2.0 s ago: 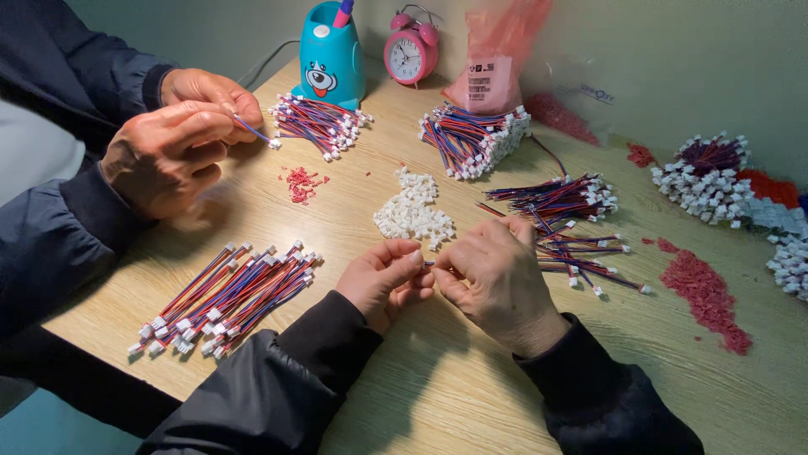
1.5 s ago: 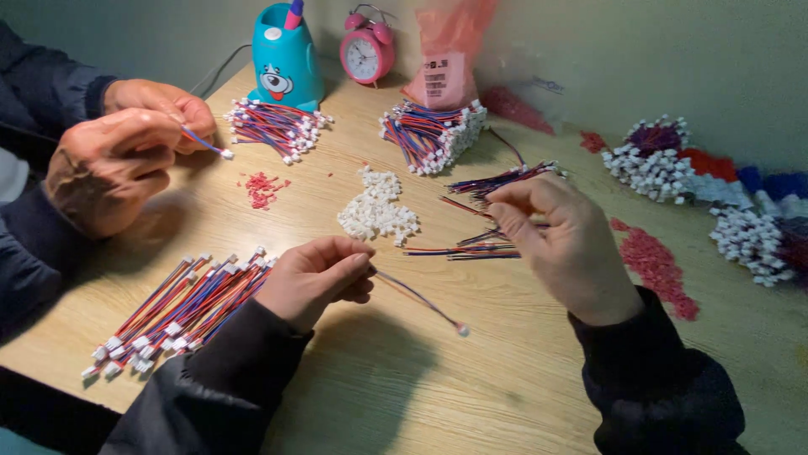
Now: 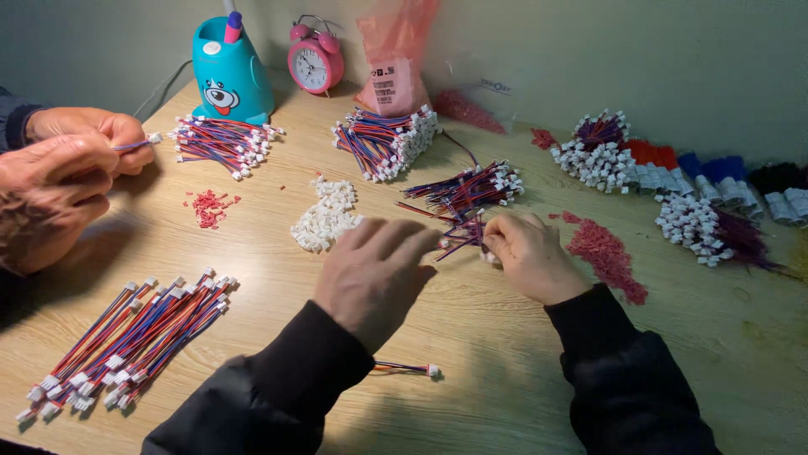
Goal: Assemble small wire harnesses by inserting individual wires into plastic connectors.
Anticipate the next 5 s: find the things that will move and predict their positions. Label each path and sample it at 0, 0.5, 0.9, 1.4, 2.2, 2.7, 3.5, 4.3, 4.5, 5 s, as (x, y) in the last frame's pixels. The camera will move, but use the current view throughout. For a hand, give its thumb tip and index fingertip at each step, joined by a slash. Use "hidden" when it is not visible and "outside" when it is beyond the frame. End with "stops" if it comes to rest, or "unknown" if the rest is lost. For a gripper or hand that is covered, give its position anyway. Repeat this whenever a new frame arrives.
multicolored wire harness: (477, 231) (480, 232) (467, 219) (412, 235) (390, 258) (358, 264) (364, 263) (384, 257) (394, 250) (395, 245)
left hand: (428, 264)/(441, 236) (439, 283)/(434, 269) (408, 288)/(410, 274) (363, 237)/(365, 201) (349, 266)/(350, 267) (355, 276)/(356, 276) (354, 265)/(352, 267) (332, 240)/(330, 233) (367, 240)/(366, 233) (371, 243)/(366, 240)
right hand: (487, 240)/(490, 239) (471, 265)/(489, 254) (476, 251)/(492, 255) (451, 247)/(453, 239) (427, 260)/(421, 256) (360, 272)/(358, 278) (371, 261)/(370, 268) (391, 256)/(392, 260) (400, 253)/(402, 258) (399, 251)/(401, 254)

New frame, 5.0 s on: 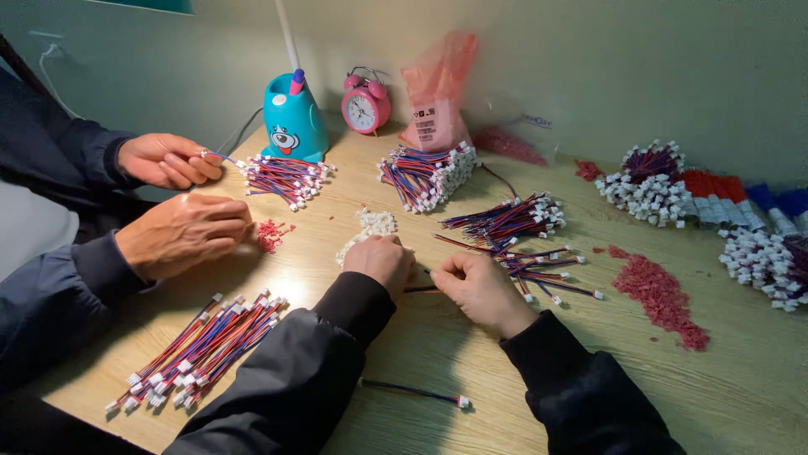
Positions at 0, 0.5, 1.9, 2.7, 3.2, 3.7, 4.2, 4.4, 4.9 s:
multicolored wire harness: (431, 272) (428, 272) (408, 289) (408, 288) (402, 286) stops
left hand: (409, 269)/(405, 267) (409, 256)/(408, 252) (382, 288)/(393, 286) (390, 292)/(396, 289) (388, 283)/(395, 284) (381, 284)/(386, 275) (382, 286)/(386, 275) (383, 287)/(387, 276) (387, 291)/(388, 276)
right hand: (434, 278)/(436, 281) (431, 276)/(434, 279) (404, 300)/(405, 303) (403, 298)/(405, 304) (390, 288)/(384, 290) (397, 295)/(402, 296) (401, 291)/(407, 295) (399, 291)/(407, 295) (396, 294)/(399, 298)

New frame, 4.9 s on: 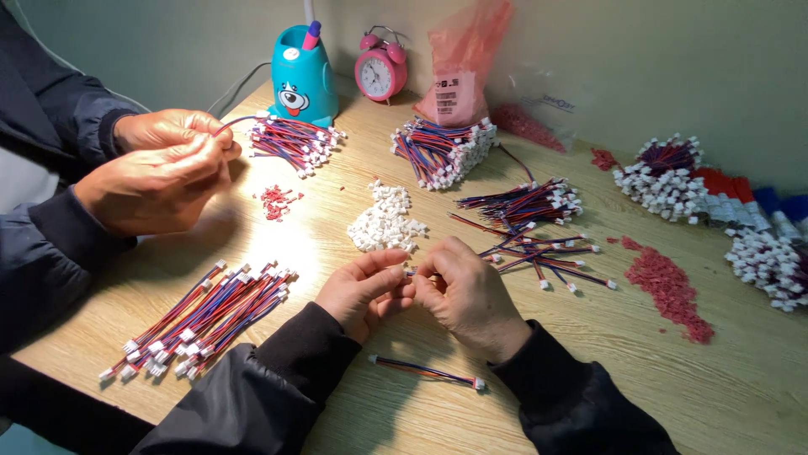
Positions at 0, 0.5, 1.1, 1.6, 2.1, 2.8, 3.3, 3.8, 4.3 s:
multicolored wire harness: (418, 273) (424, 351) stops
multicolored wire harness: hidden hidden (520, 238) (461, 267) (454, 269) (419, 278) (414, 264) (412, 264) (411, 274)
small white plastic connector: (409, 270) (370, 354) stops
left hand: (404, 272)/(403, 257) (375, 338)/(380, 326) (440, 273)/(435, 265) (424, 271)/(411, 269) (457, 283)/(458, 280) (408, 280)/(411, 278) (405, 272)/(404, 265) stops
right hand: (418, 276)/(422, 281) (569, 243)/(562, 240) (548, 249)/(539, 238) (493, 254)/(487, 252) (453, 267)/(451, 264) (431, 271)/(424, 269) (430, 267)/(426, 274) (427, 264)/(425, 273) (411, 277)/(410, 280)

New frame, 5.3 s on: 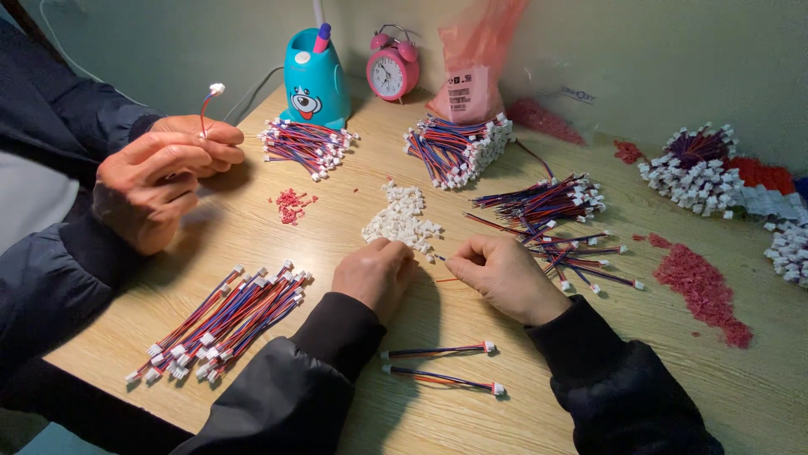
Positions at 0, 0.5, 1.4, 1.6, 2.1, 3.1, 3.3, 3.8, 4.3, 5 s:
multicolored wire harness: (444, 265) (438, 270) (435, 267) (435, 266) (432, 268) (434, 276) (433, 277) (434, 277) (432, 277) (429, 266)
left hand: (411, 264)/(406, 262) (422, 270)/(420, 259) (428, 272)/(425, 263) (424, 270)/(423, 262) (420, 271)/(421, 259) (424, 275)/(420, 253) (425, 276)/(419, 252) (425, 277)/(419, 254) (425, 276)/(416, 245) (415, 263)/(409, 240)
right hand: (454, 266)/(452, 267) (445, 273)/(442, 276) (442, 269)/(442, 272) (442, 268)/(445, 269) (439, 271)/(442, 275) (443, 275)/(449, 279) (441, 279)/(449, 283) (440, 277)/(444, 282) (437, 279)/(441, 282) (415, 278)/(415, 275)

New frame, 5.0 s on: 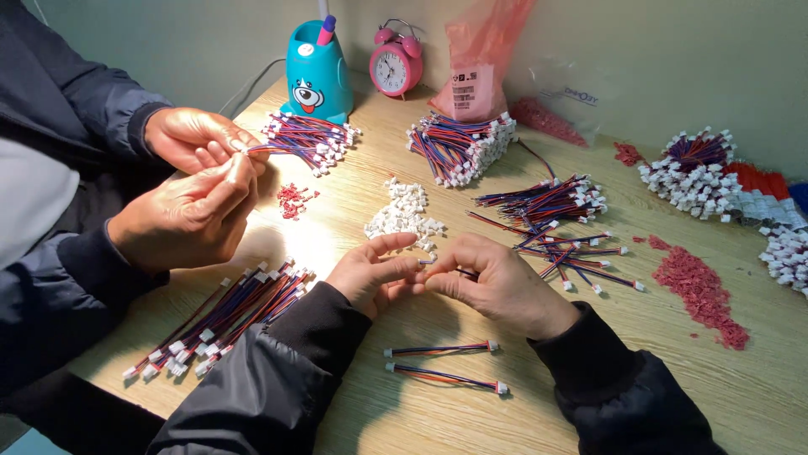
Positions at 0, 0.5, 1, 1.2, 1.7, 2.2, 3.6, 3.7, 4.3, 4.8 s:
multicolored wire harness: (434, 268) (431, 260) (433, 262) (432, 262) (432, 262) (432, 264) (438, 333) stops
multicolored wire harness: hidden hidden hidden hidden hidden hidden hidden hidden (564, 235) (438, 271)
left hand: (419, 265)/(412, 240) (419, 263)/(415, 241) (420, 264)/(414, 242) (420, 264)/(416, 242) (419, 265)/(415, 242) (421, 266)/(416, 244) (436, 311)/(453, 299) (452, 306)/(469, 295) (428, 253)/(436, 238) (450, 271)/(451, 257)
right hand: (422, 281)/(421, 277) (426, 273)/(426, 261) (435, 266)/(439, 265) (436, 266)/(440, 267) (435, 266)/(441, 268) (433, 266)/(440, 270) (585, 256)/(570, 243) (581, 255)/(567, 240) (594, 236)/(588, 230) (459, 265)/(452, 255)

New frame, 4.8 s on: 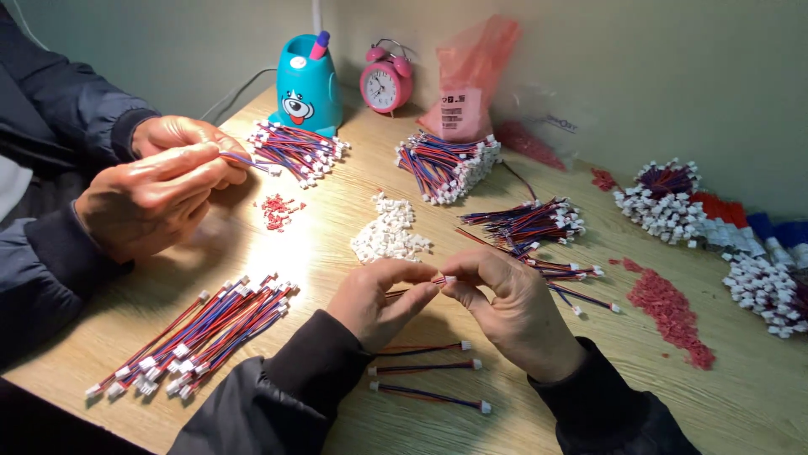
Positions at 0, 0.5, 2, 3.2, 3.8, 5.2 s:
multicolored wire harness: (423, 286) (449, 271) (430, 283) (428, 283) (428, 282) (430, 289)
left hand: (435, 286)/(436, 272) (400, 271)/(399, 269) (424, 287)/(422, 283) (422, 284)/(417, 282) (419, 281)/(418, 276) (422, 284)/(425, 285)
right hand: (445, 280)/(438, 270) (490, 277)/(489, 264) (444, 287)/(442, 293) (438, 293)/(438, 290) (440, 288)/(440, 291) (439, 291)/(438, 296)

